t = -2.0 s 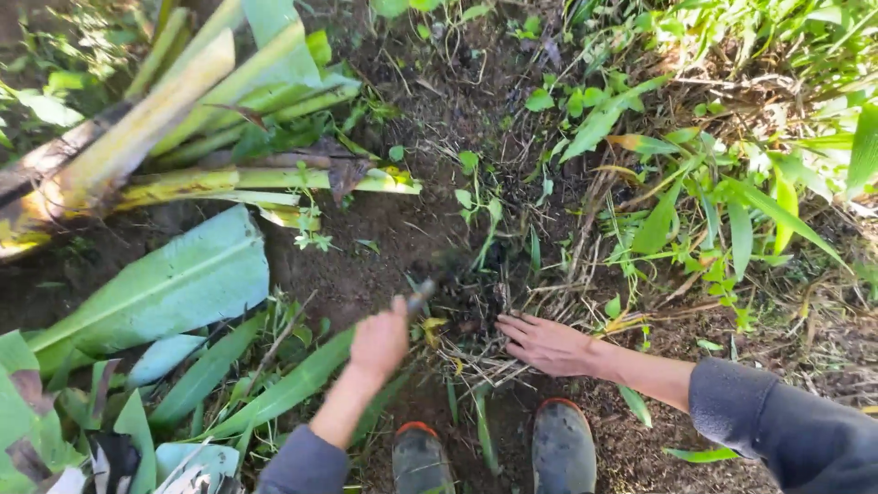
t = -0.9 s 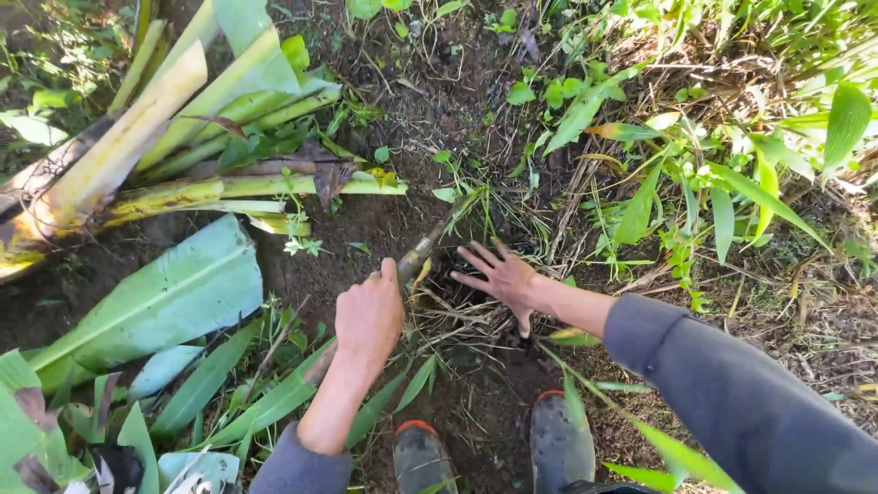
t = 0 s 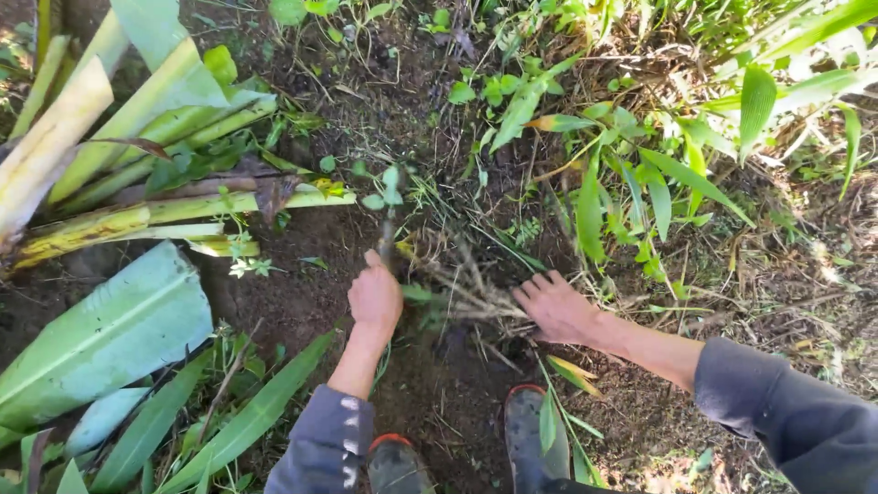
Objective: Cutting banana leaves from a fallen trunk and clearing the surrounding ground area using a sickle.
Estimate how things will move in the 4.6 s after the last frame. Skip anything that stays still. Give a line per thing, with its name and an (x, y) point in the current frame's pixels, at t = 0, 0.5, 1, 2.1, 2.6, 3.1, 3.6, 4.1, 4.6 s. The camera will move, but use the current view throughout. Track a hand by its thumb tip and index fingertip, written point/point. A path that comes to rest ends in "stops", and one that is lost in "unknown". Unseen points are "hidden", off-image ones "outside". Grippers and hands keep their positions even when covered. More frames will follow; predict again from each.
curved sickle with wooden handle: (386, 242) (369, 232) (349, 267) (351, 414) (366, 407) (382, 399) (372, 287) (394, 283) (326, 308)
bunch of dry grass and stalks: (480, 302) (453, 275) (441, 270) (50, 295) outside hidden hidden hidden hidden
left hand: (383, 274)/(367, 260) (368, 261)/(352, 240) (340, 305)/(335, 288) (370, 434)/(357, 430) (371, 463)/(368, 474) (389, 424)/(368, 416) (378, 323)/(358, 319) (393, 321)/(377, 309) (333, 341)/(312, 330)
right hand: (538, 339)/(518, 294) (485, 262)/(471, 250) (499, 282)/(452, 234) (117, 359)/(61, 297) outside (282, 293)/(284, 294) (533, 204)/(508, 186) (528, 258)/(530, 243) (481, 280)/(466, 262)

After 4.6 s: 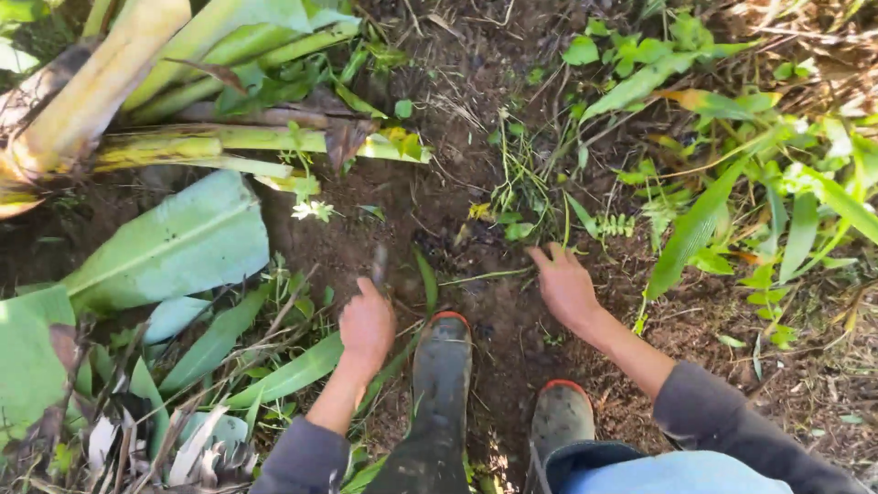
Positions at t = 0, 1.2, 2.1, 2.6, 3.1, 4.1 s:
curved sickle with wooden handle: (379, 268) (470, 237) (484, 172) (486, 106) (477, 108) (479, 171)
clump of small leafy green weeds: hidden outside outside outside outside (538, 18)
left hand: (381, 302)/(362, 287) (459, 270)/(436, 266) (464, 212)/(450, 225) (481, 137)/(478, 174) (481, 131)/(480, 169) (479, 210)/(472, 235)
right hand: (543, 274)/(531, 252) (547, 295)/(541, 265) (558, 326)/(566, 302) (545, 313)/(559, 290) (559, 277)/(570, 261) (559, 248)/(554, 236)

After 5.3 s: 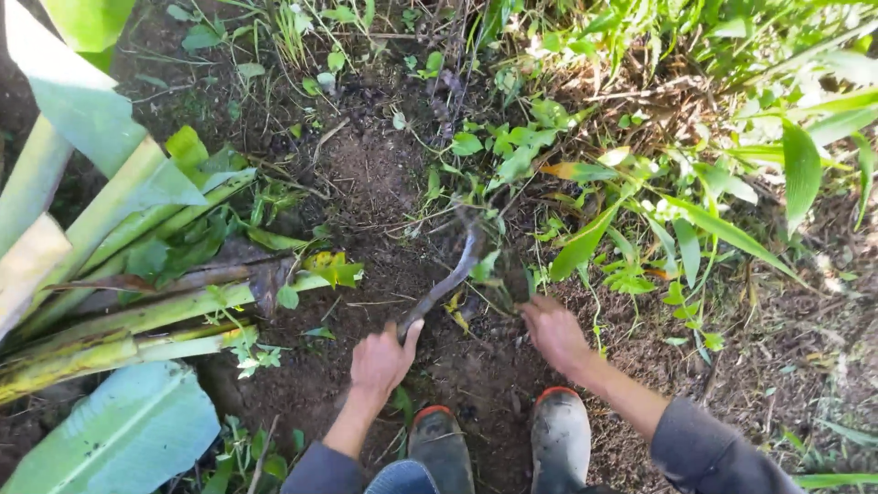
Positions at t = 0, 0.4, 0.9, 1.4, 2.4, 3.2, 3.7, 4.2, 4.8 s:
curved sickle with wooden handle: (439, 291) (445, 247) (435, 252) (421, 286) (459, 268) (487, 207) (478, 204) (453, 254) (439, 328)
clump of small leafy green weeds: (483, 254) (484, 250) (482, 232) (480, 248) (456, 258) (465, 240) (465, 239) (474, 256) (474, 268)
left hand: (421, 329)/(398, 345) (442, 281)/(441, 311) (432, 286)/(428, 320) (414, 327)/(402, 356) (447, 294)/(427, 315) (473, 238)/(456, 276) (463, 235)/(450, 273) (443, 284)/(435, 322) (429, 345)/(420, 384)
right hand: (526, 313)/(519, 313) (535, 315)/(532, 315) (548, 306)/(528, 299) (549, 308)/(526, 302) (561, 328)/(525, 308) (550, 328)/(527, 310) (552, 316)/(532, 308) (551, 317)/(521, 301) (548, 312)/(516, 284)

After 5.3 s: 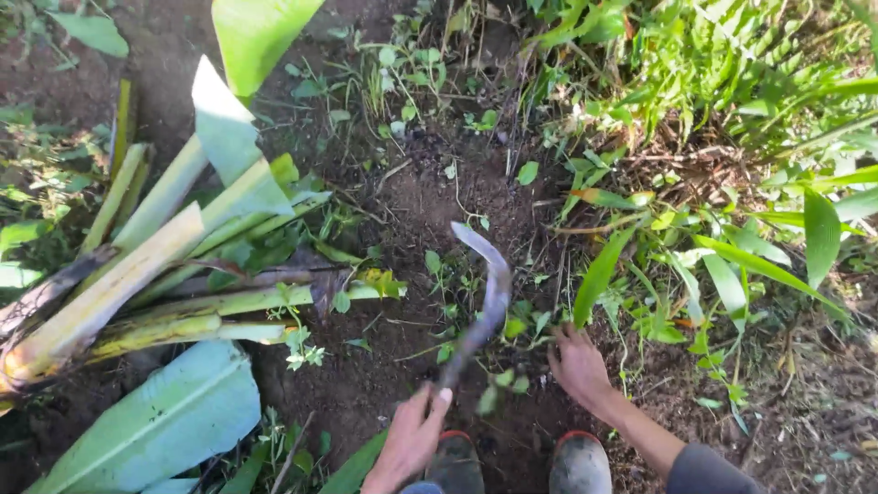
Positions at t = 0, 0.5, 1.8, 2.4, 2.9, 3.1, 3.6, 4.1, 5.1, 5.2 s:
curved sickle with wooden handle: (472, 340) (431, 328) (457, 263) (469, 246) (481, 259) (440, 208) (442, 229) (448, 236) (486, 248) (461, 223)
clump of small leafy green weeds: (497, 357) (472, 374) stops
left hand: (446, 392)/(443, 411) (436, 364)/(416, 342) (376, 492)/(375, 482) (381, 487)/(383, 484) (396, 488)/(398, 487) (394, 479)/(395, 479) (391, 489)/(392, 490) (400, 483)/(400, 484) stops
right hand: (555, 346)/(549, 325) (555, 358)/(549, 340) (468, 295)/(472, 286) (485, 275)/(498, 275) (499, 288)/(508, 281) (458, 235)/(467, 225) (462, 257)/(471, 241) (473, 263)/(476, 245) (515, 280)/(517, 270) (484, 253)/(488, 238)

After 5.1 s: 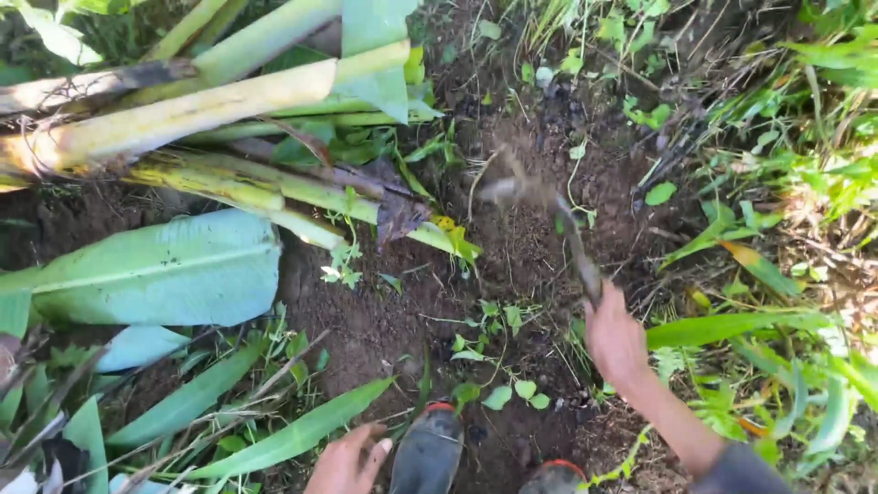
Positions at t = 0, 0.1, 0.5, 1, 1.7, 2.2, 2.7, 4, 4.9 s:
curved sickle with wooden handle: (579, 251) (568, 213) (569, 311) (550, 300) (577, 307) (555, 325) (579, 322) (379, 330) (396, 317)
thin curved brown twig: (479, 178) (477, 164) (495, 279) (492, 274) (509, 295) (512, 304) stops
left hand: (390, 436)/(386, 430) (393, 437)/(388, 429) (387, 443)/(382, 432) (395, 440)/(391, 428) (394, 442)/(393, 434) (401, 442)/(400, 432) (546, 371)/(539, 367) (345, 355)/(321, 356) (379, 329)/(348, 356)
right hand: (595, 299)/(600, 290) (577, 256)/(586, 242) (595, 360)/(600, 347) (575, 337)/(578, 315) (604, 353)/(609, 333) (582, 364)/(584, 336) (560, 361)/(559, 343) (558, 376)/(563, 342) (555, 373)/(560, 341)

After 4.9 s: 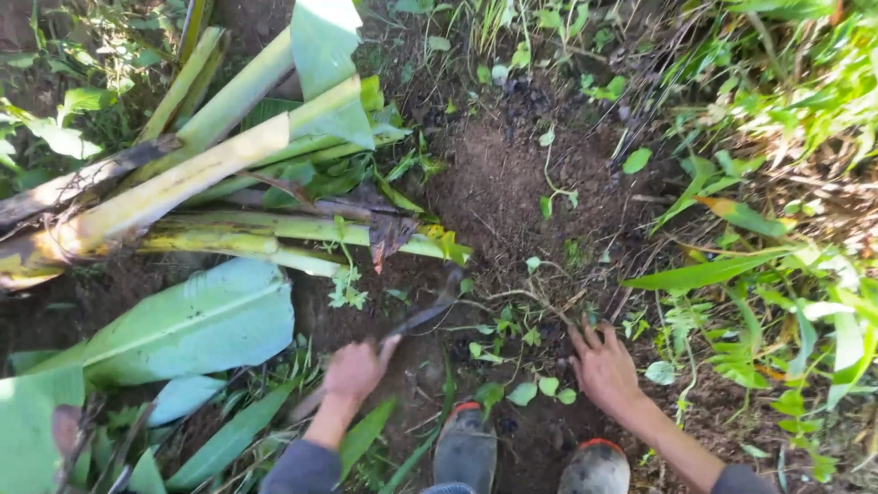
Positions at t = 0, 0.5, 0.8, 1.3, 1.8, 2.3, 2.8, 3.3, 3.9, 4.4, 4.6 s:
curved sickle with wooden handle: (410, 324) (422, 332) (412, 391) (337, 379) (396, 352) (439, 308) (489, 260) (497, 297) (503, 319) (467, 348) (463, 350)
thin curved brown twig: (524, 294) (524, 294) (482, 319) (429, 319) (487, 298) (556, 312) (566, 304) (546, 334) (567, 346) stops
left hand: (395, 338)/(373, 369) (405, 347)/(382, 392) (384, 410)/(357, 463) (342, 406)/(319, 407) (409, 371)/(382, 368) (446, 333)/(421, 324) (480, 296)/(459, 279) (488, 323)/(475, 306) (481, 347)/(474, 327) (466, 381)/(450, 358) (461, 375)/(445, 367)
right hand: (573, 351)/(572, 319) (579, 345)/(573, 318) (478, 304)/(503, 321) (438, 301)/(413, 272) (526, 299)/(506, 299) (541, 371)/(579, 316) (567, 339)/(589, 254) (553, 374)/(556, 329) (553, 364)/(606, 296) (547, 356)/(569, 309) (560, 367)/(603, 295)

